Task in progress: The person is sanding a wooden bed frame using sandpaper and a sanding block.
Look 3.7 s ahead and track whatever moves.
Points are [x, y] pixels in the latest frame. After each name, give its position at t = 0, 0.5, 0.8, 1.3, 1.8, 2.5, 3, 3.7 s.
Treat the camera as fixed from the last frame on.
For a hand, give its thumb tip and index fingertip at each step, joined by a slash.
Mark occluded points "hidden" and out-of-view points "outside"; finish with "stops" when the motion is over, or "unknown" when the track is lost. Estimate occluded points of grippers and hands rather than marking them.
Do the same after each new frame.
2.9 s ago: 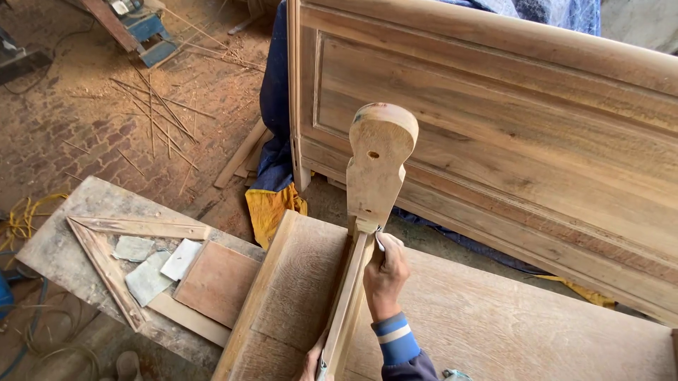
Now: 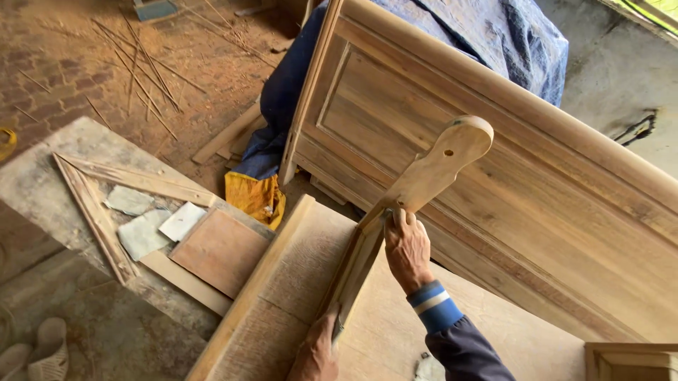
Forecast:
small folded pale sandpaper: [394, 215] [349, 269] [359, 257] [414, 263] [412, 274] [385, 241] [382, 249] [386, 244]
folded grey-green sandpaper: hidden [337, 348] [332, 342] [325, 349] [322, 354] [317, 349] [321, 352] [322, 351]
right hand: [387, 223]/[389, 215] [363, 269]/[350, 261] [370, 261]/[364, 247] [422, 271]/[413, 261] [415, 278]/[407, 273] [385, 244]/[387, 239] [379, 250]/[382, 246] [388, 246]/[389, 238]

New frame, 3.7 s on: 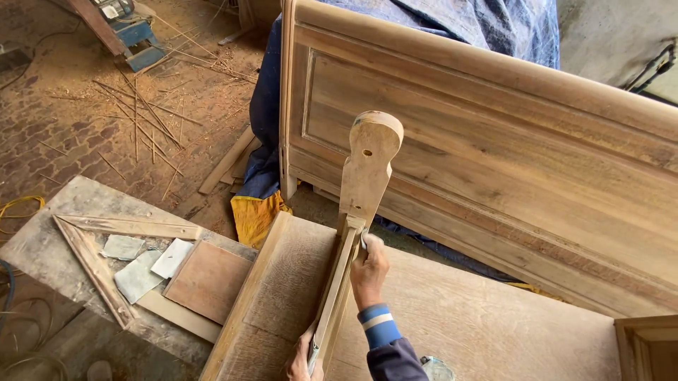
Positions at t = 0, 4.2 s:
small folded pale sandpaper: [364, 240] [398, 374]
folded grey-green sandpaper: [312, 356] [351, 231]
left hand: [312, 347]/[313, 321] [342, 239]/[351, 221]
right hand: [367, 242]/[366, 234] outside

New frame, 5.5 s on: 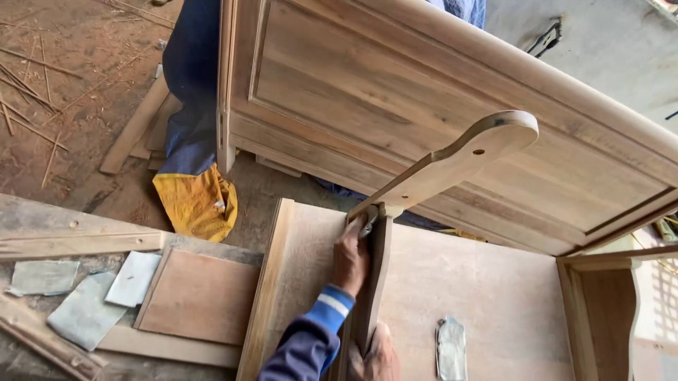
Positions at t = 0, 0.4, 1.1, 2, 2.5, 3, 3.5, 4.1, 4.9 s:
folded grey-green sandpaper: [367, 223] [367, 221] [376, 275] [370, 301] [341, 253] [369, 221] [364, 217] [373, 216] [391, 213]
left hand: [357, 238]/[362, 220] [358, 238]/[362, 220] [376, 284]/[378, 256] [373, 312]/[369, 279] [342, 261]/[348, 250] [361, 227]/[362, 212] [353, 224]/[363, 209] [358, 224]/[370, 209] [376, 225]/[387, 202]

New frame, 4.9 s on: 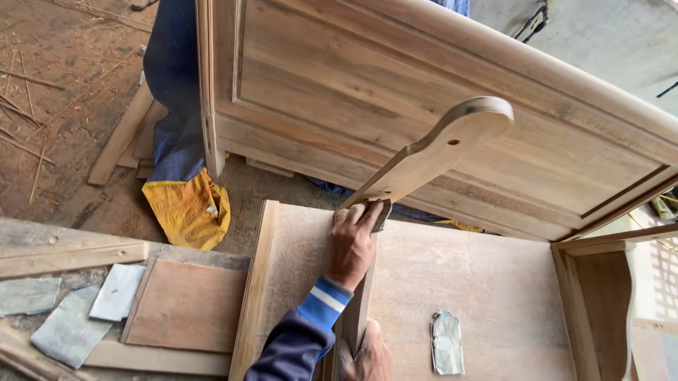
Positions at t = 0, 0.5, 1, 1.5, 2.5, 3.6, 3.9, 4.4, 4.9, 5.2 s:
folded grey-green sandpaper: [380, 213] [367, 211] [324, 261] [315, 235] [353, 223] [371, 215] [374, 216] [378, 209] [368, 215] [378, 211]
left hand: [366, 226]/[376, 203] [349, 225]/[358, 207] [302, 276]/[297, 244] [323, 245]/[298, 236] [340, 230]/[349, 216] [356, 230]/[368, 210] [359, 227]/[367, 212] [363, 222]/[369, 204] [356, 223]/[364, 204] [363, 222]/[371, 202]

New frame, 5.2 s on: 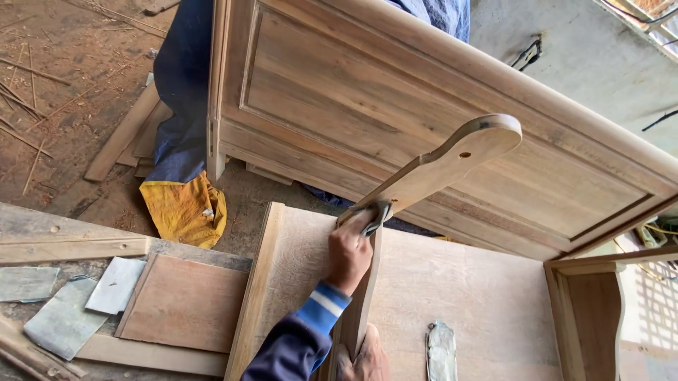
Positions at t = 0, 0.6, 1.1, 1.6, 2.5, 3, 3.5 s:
folded grey-green sandpaper: [377, 217] [359, 224] [353, 224] [364, 228] [364, 236] [366, 234] [387, 230]
left hand: [362, 227]/[371, 208] [354, 233]/[361, 213] [344, 235]/[351, 215] [353, 243]/[351, 226] [352, 244]/[361, 229] [357, 247]/[366, 226] [378, 237]/[383, 219]

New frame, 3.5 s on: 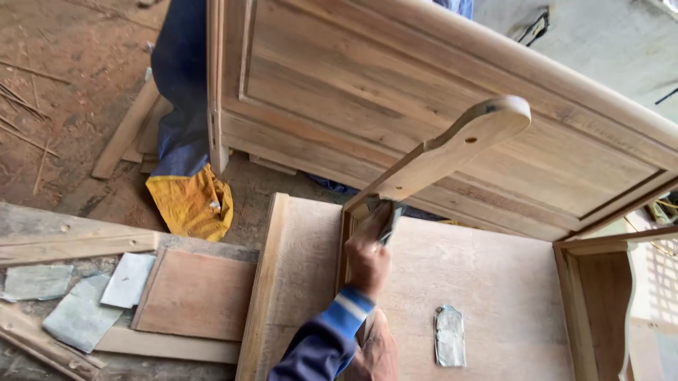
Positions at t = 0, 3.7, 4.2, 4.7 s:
folded grey-green sandpaper: [388, 219] [343, 195] [350, 194] [357, 208]
left hand: [378, 226]/[383, 208] [345, 201]/[351, 181] [353, 207]/[358, 201] [345, 215]/[352, 207]

